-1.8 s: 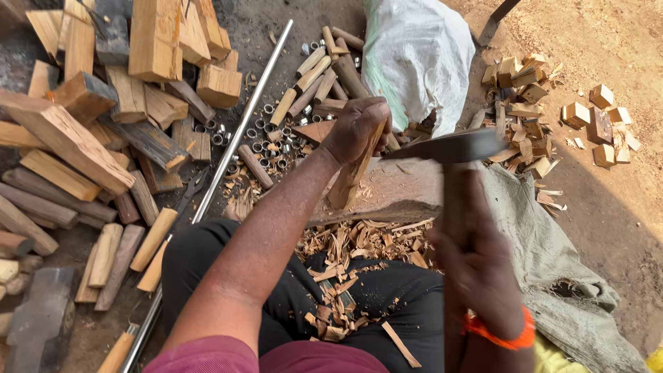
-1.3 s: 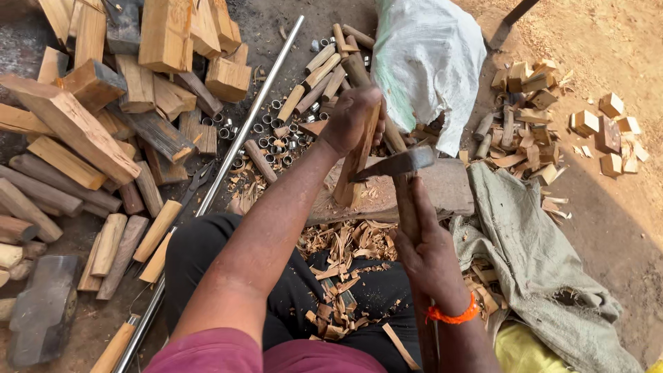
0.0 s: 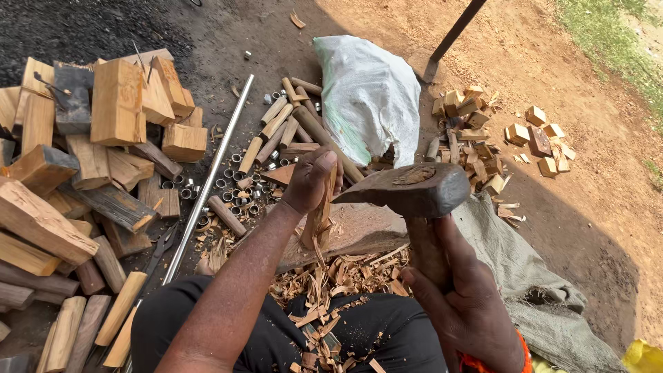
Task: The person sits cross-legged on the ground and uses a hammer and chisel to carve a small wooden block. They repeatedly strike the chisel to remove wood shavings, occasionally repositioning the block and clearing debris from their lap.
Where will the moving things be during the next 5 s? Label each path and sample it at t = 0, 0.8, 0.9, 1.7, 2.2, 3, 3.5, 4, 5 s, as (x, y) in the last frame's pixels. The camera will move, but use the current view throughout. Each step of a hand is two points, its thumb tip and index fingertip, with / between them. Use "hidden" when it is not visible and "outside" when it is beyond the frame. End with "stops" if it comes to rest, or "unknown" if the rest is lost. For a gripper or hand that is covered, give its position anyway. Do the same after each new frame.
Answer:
adze with wooden handle: (425, 228) (498, 229) (544, 234) (419, 236) (395, 280) (430, 223) (370, 225) (348, 240) (359, 232)
wooden stick being carved: (321, 205) (330, 200) (333, 204) (326, 202) (353, 223) (319, 199) (322, 198) (324, 197) (326, 202)
left hand: (330, 156)/(337, 174) (338, 142)/(346, 168) (346, 154)/(352, 175) (339, 146)/(343, 160) (337, 170)/(354, 177) (319, 142)/(334, 168) (329, 141)/(343, 166) (319, 138)/(335, 162) (332, 151)/(348, 172)
right hand: (409, 275)/(426, 211) (426, 293)/(454, 227) (428, 287)/(459, 223) (405, 291)/(435, 225) (397, 325)/(403, 273) (410, 290)/(433, 225) (369, 275)/(380, 218) (358, 290)/(344, 235) (361, 282)/(370, 221)

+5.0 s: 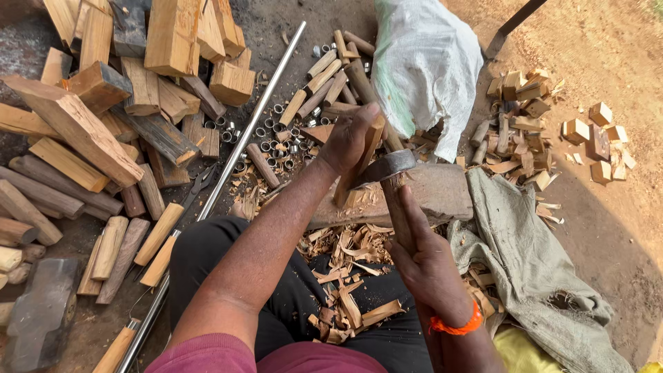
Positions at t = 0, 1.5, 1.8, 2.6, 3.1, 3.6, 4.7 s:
adze with wooden handle: (394, 195) (402, 199) (520, 214) (405, 205) (389, 211) (535, 199) (410, 198)
wooden stick being carved: (359, 161) (340, 159) (351, 167) (355, 162) (352, 160) (353, 167) (362, 156)
left hand: (375, 106)/(385, 132) (336, 99)/(346, 121) (373, 105)/(367, 121) (377, 104)/(377, 128) (365, 102)/(365, 119) (357, 111)/(366, 138) (372, 91)/(378, 119)
right hand: (388, 245)/(407, 185) (396, 254)/(411, 199) (456, 272)/(514, 204) (393, 262)/(411, 207) (381, 254)/(394, 203) (484, 270)/(560, 209) (399, 235)/(426, 184)

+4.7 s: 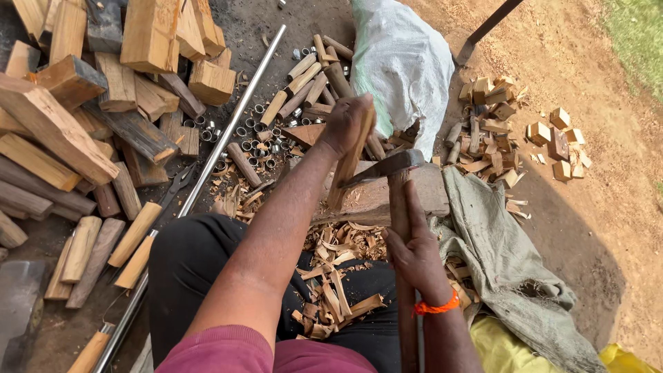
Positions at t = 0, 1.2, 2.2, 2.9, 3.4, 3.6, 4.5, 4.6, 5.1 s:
adze with wooden handle: (400, 197) (392, 201) (386, 207) (409, 214) (411, 219) (411, 223) (397, 209) (391, 204) (391, 204)
wooden stick being carved: (352, 155) (349, 157) (349, 154) (329, 189) (295, 116) (310, 142) (289, 124) (283, 131) (330, 158)
weathered wooden chopping block: (373, 195) (373, 195) (373, 195) (373, 195) (373, 195) (373, 195) (373, 195) (373, 195) (384, 186)
left hand: (363, 92)/(369, 119) (353, 103)/(360, 129) (353, 90)/(361, 114) (309, 204)/(293, 192) (277, 135)/(298, 146) (304, 156)/(322, 145) (291, 97)/(299, 108) (289, 98)/(296, 111) (345, 128)/(334, 143)
right hand: (389, 233)/(416, 183) (388, 254)/(404, 208) (378, 248)/(392, 194) (392, 243)/(417, 199) (392, 241)/(419, 198) (394, 243)/(422, 201) (395, 223)/(411, 195) (422, 198)/(437, 184) (467, 197)/(458, 204)

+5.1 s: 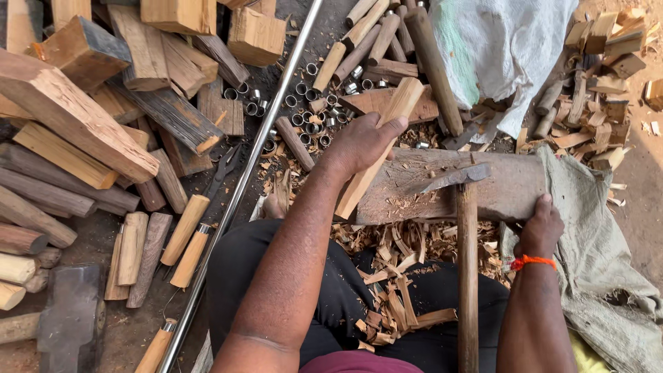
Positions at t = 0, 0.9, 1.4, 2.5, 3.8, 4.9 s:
adze with wooden handle: (467, 228) (455, 242) (509, 319) stops
wooden stick being carved: (379, 147) (354, 177) (398, 198) (381, 264) (341, 225) (334, 253)
weathered wooden chopping block: (445, 189) (435, 209) stops
bunch of wood shavings: (392, 306) (392, 306) (392, 306) (392, 306) (392, 306) (368, 294)
left hand: (403, 113)/(384, 123) (328, 131)/(317, 106) (383, 162)/(368, 125) (356, 189)/(357, 173) (337, 218)/(288, 164) (335, 264)/(335, 214)
right hand: (546, 191)/(530, 195) (426, 308)/(447, 272) (375, 372)/(366, 349) outside/(535, 346) (389, 225)/(411, 220) (365, 257)/(378, 215)

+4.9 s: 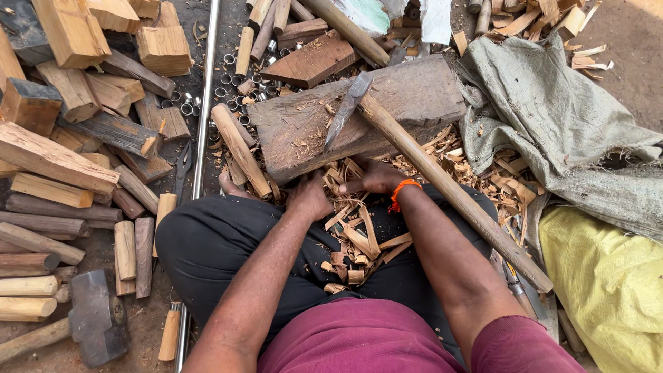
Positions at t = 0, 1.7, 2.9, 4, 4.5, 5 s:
bunch of wood shavings: (350, 223) (353, 275) (351, 221) hidden outside outside
left hand: (327, 213)/(314, 171) (484, 158)/(498, 103) (349, 272)/(351, 228) unknown
right hand: (343, 195)/(355, 160) (620, 165)/outside (365, 262)/(351, 232) (529, 102)/(549, 68) (358, 189)/(369, 177) (348, 192)/(346, 171)

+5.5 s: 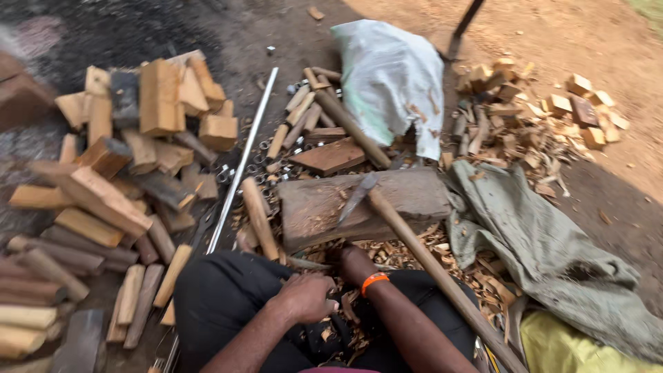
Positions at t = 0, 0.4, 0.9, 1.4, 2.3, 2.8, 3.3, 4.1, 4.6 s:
adze with wooden handle: (414, 247) (414, 247) (381, 222) (415, 197) (393, 227) (363, 206) (357, 183) (412, 142) (492, 134)
wooden stick being carved: (260, 218) (260, 218) (260, 218) (260, 218) (257, 183) (291, 156) (304, 162) (305, 169) (309, 167)
weathered wooden chopping block: (363, 205) (363, 205) (351, 192) stops
left hand: (329, 306)/(325, 288) (263, 178)/(251, 169) (313, 185)/(298, 162) (408, 308)/(416, 279) (250, 165)/(239, 154) (283, 138)/(291, 110) (307, 121)/(321, 124) (309, 129)/(322, 137) (313, 128)/(326, 138)
right hand: (335, 267)/(326, 256) (454, 174)/(474, 146) (389, 268)/(397, 222) (413, 257)/(435, 202) (391, 264)/(402, 228) (376, 273)/(381, 225) (373, 250)/(379, 193) (396, 217)/(430, 147) (421, 223)/(455, 165)

